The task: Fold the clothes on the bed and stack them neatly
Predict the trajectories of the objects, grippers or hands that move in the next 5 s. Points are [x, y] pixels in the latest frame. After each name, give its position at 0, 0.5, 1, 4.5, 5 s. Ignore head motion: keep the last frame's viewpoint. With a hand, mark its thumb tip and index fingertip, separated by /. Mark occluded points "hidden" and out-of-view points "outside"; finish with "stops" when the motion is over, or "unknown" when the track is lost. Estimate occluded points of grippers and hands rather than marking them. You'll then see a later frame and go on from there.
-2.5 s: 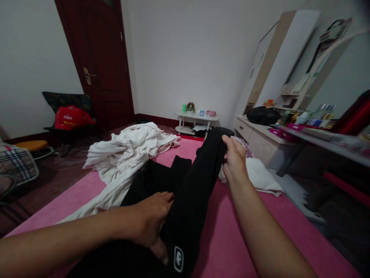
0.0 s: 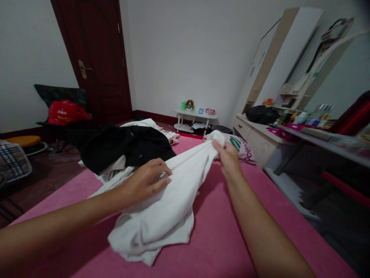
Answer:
white garment: [168, 201] [198, 195] [165, 180] [54, 162] [54, 162]
pale pink printed sweatshirt: [237, 148] [237, 148] [237, 148] [188, 199] [189, 173]
left hand: [169, 180]/[173, 177] [180, 240]/[171, 239] [136, 136]/[134, 132] [183, 185]/[185, 165] [139, 138]/[133, 140]
right hand: [213, 144]/[213, 147] [279, 124]/[282, 124] [197, 178]/[195, 154] unknown

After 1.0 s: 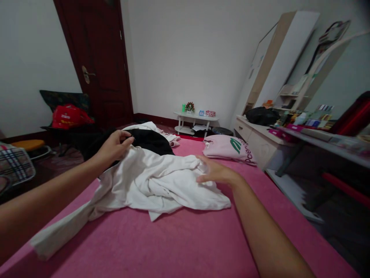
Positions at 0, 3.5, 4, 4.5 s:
white garment: [165, 181] [60, 165] stops
pale pink printed sweatshirt: [228, 148] [189, 200] [189, 175] [182, 186]
left hand: [138, 138]/[135, 135] [183, 186]/[186, 166] [140, 141]/[134, 143] [127, 151]/[119, 152]

